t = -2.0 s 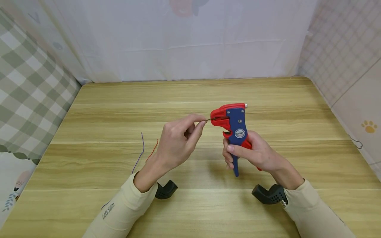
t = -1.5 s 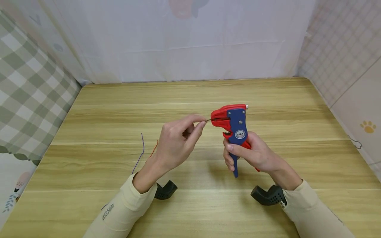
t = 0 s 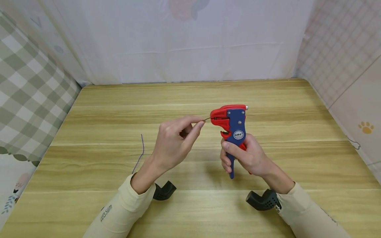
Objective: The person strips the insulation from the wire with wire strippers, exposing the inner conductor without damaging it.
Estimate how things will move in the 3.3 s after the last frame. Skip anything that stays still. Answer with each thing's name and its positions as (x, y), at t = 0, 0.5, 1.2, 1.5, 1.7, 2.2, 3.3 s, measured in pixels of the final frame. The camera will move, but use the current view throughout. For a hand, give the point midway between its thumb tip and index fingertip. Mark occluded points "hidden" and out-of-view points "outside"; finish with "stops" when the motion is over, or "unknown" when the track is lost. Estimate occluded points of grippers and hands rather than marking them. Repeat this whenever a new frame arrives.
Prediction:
red and blue wire stripper: (237, 130) (237, 128) (238, 127) (239, 127) (239, 127) (240, 127) (244, 122)
short black wire: (205, 120) (204, 120) (204, 121) (203, 120) (204, 121) (202, 121) (194, 121)
left hand: (207, 124) (207, 124) (206, 124) (206, 124) (206, 124) (204, 125) (195, 124)
right hand: (228, 148) (229, 147) (231, 145) (232, 145) (232, 145) (232, 144) (234, 137)

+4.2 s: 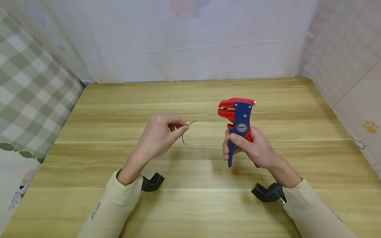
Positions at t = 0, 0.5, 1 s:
short black wire: (187, 126) (174, 136) (171, 142)
left hand: (191, 130) (179, 139) (174, 145)

